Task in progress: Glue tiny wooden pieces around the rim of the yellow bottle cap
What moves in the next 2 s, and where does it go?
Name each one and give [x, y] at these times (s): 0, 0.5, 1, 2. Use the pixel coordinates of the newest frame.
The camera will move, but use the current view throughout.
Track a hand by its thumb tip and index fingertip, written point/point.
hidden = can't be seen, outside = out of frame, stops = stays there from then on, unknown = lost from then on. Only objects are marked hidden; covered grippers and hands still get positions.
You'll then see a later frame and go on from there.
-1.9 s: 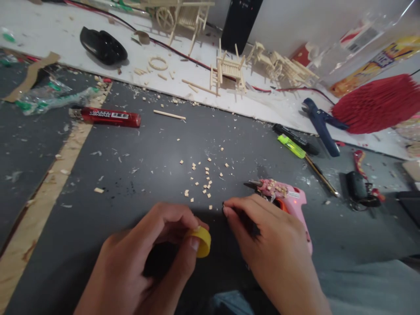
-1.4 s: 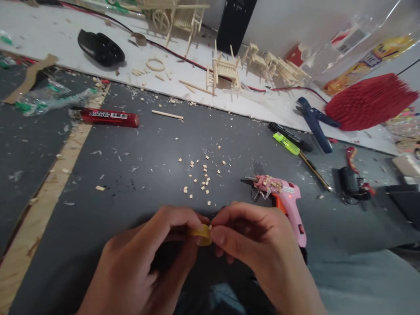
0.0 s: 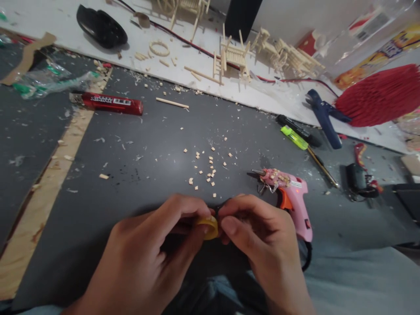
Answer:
left hand: [201, 218]/[211, 222] [197, 224]/[211, 226] [195, 226]/[211, 232] [200, 225]/[212, 219]
right hand: [211, 219]/[218, 219] [213, 229]/[212, 233] [216, 228]/[214, 235] [241, 228]/[243, 235]

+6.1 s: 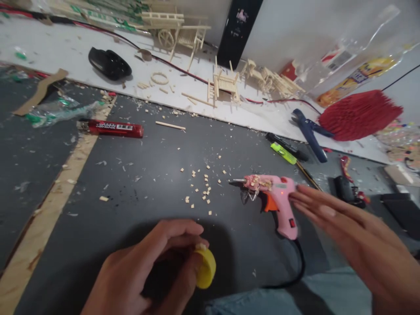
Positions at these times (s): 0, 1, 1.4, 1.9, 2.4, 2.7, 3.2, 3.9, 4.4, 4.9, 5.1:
yellow bottle cap: [205, 267] [191, 249] [195, 253] [193, 251] [190, 252] [189, 254] [193, 253] [193, 255] stops
tiny wooden piece: [202, 247] [188, 232] [193, 244] [191, 249] hidden hidden hidden hidden hidden hidden hidden
tiny wooden piece: [210, 213] [214, 226] [224, 243] [208, 246] [195, 247] [196, 247] [197, 247] [197, 250] stops
left hand: [185, 246]/[196, 231] [179, 239]/[190, 233] [179, 246]/[191, 243] [176, 242]/[190, 246] [174, 240]/[188, 244] [173, 249]/[186, 258] [175, 246]/[188, 257] [179, 246]/[190, 263] [181, 243]/[192, 260] [181, 245]/[189, 264] [179, 244]/[189, 266]
right hand: [277, 215]/[270, 210] [213, 219]/[213, 220] [211, 244]/[220, 236] [192, 252]/[200, 248] [183, 253]/[188, 250] [184, 252]/[185, 250] [197, 244]/[195, 253] [203, 247]/[196, 263] [204, 248]/[197, 262] [199, 249]/[195, 265] [196, 248]/[193, 264]

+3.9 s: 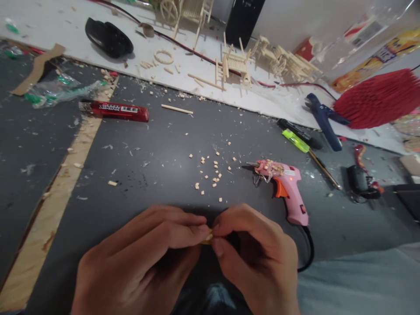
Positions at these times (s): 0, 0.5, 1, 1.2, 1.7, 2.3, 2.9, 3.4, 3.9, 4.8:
left hand: [193, 230]/[205, 247] [195, 227]/[207, 244] [194, 229]/[203, 247] [192, 228]/[205, 249] [189, 229]/[205, 240] [198, 228]/[213, 238] [207, 229]/[216, 234] [203, 235]/[214, 240] [204, 231]/[212, 237] [203, 224]/[209, 233]
right hand: [216, 232]/[211, 247] [217, 233]/[213, 246] [211, 234]/[210, 249] [209, 233]/[209, 248] [216, 238]/[214, 242] [212, 228]/[216, 236] [208, 234]/[217, 243] [200, 246]/[219, 245] [206, 243]/[219, 246] [203, 239]/[217, 237]

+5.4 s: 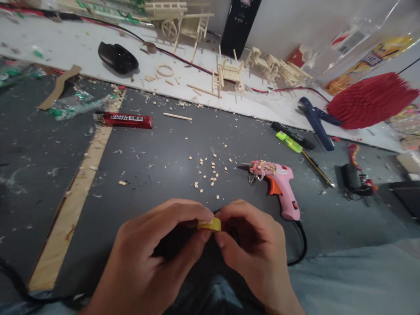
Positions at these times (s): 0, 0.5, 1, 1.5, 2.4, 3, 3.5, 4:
yellow bottle cap: [210, 225] [212, 234] [206, 234] [203, 235] [208, 236] [209, 232] [213, 236] [213, 239]
tiny wooden piece: [210, 222] [209, 232] [207, 242] [207, 249] [210, 247] hidden hidden hidden
left hand: [200, 224]/[213, 226] [193, 228]/[212, 237] [171, 244]/[197, 242] [171, 257]/[196, 259] [168, 249]/[194, 247] [195, 223]/[202, 225] [197, 228]/[206, 229] [201, 225]/[211, 231]
right hand: [215, 232]/[212, 230] [214, 241]/[214, 237] [217, 246]/[214, 243] [210, 244]/[207, 257] [214, 251]/[211, 241] [211, 232]/[209, 230] [214, 229]/[213, 236] [213, 228]/[215, 240]

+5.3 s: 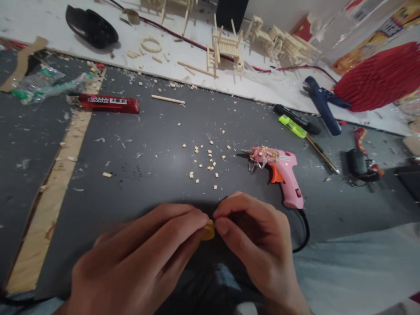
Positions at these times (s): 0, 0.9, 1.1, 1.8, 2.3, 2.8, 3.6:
yellow bottle cap: [207, 231] [205, 235] [206, 225] [210, 229] [209, 242] [211, 241] [220, 244]
left hand: [190, 213]/[203, 218] [190, 230]/[202, 225] [190, 216]/[199, 217] outside [211, 248]/[222, 248] [199, 235]/[217, 257] [220, 227]/[221, 227]
right hand: [211, 219]/[211, 227] [205, 219]/[207, 236] [204, 231]/[208, 211] [216, 227]/[214, 235] [204, 242]/[207, 244] [207, 243]/[206, 244] [285, 179]/[286, 185]

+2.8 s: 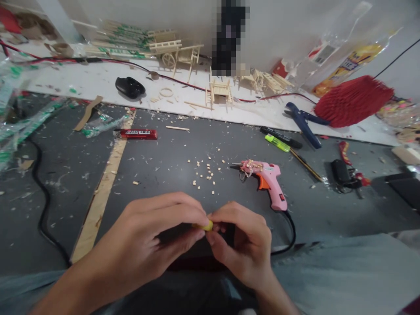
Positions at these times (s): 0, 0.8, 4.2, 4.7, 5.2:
yellow bottle cap: [207, 226] [214, 230] hidden hidden [179, 213]
pink hot glue gun: [266, 173] [267, 173] hidden [264, 182] [258, 175]
tiny wooden piece: hidden [213, 216] hidden hidden [176, 199]
left hand: [199, 221]/[209, 232] [214, 218]/[215, 219] unknown
right hand: [206, 231]/[204, 227] [272, 186]/[274, 192] unknown

